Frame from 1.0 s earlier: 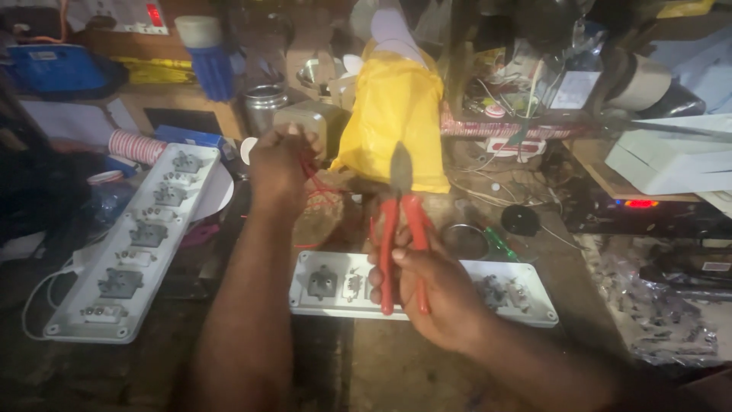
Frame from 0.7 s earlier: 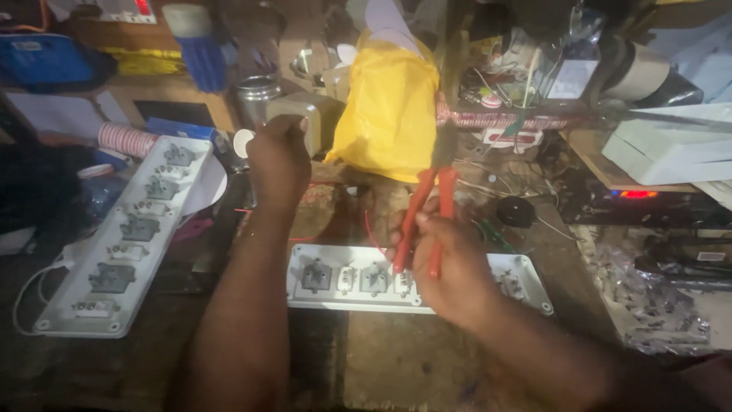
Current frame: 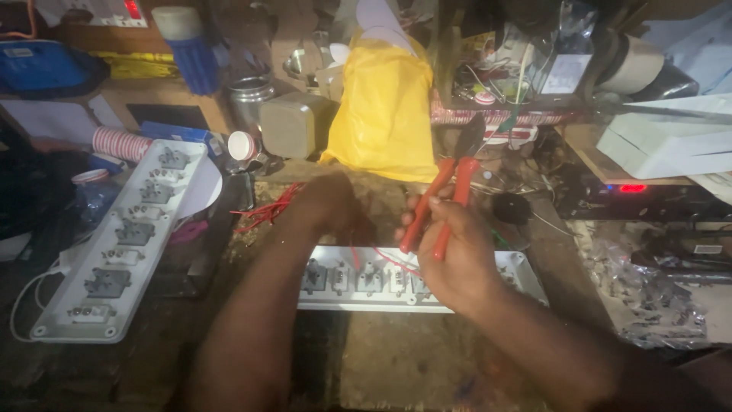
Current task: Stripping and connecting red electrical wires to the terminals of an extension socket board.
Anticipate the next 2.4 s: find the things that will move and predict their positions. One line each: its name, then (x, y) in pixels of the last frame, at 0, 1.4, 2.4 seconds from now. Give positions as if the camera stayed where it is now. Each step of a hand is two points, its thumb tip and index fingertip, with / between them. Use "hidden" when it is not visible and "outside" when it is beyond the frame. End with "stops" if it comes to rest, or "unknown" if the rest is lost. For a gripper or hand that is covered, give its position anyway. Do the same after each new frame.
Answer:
red-handled cutting pliers: (453, 183) (459, 179) (493, 140)
small bunch of red wires: (375, 247) (378, 223) (422, 206)
left hand: (363, 235)/(346, 224) (371, 200)/(373, 214) (404, 157)/(410, 167)
right hand: (435, 202)/(434, 179) (441, 198)/(442, 176) (450, 192)/(445, 173)

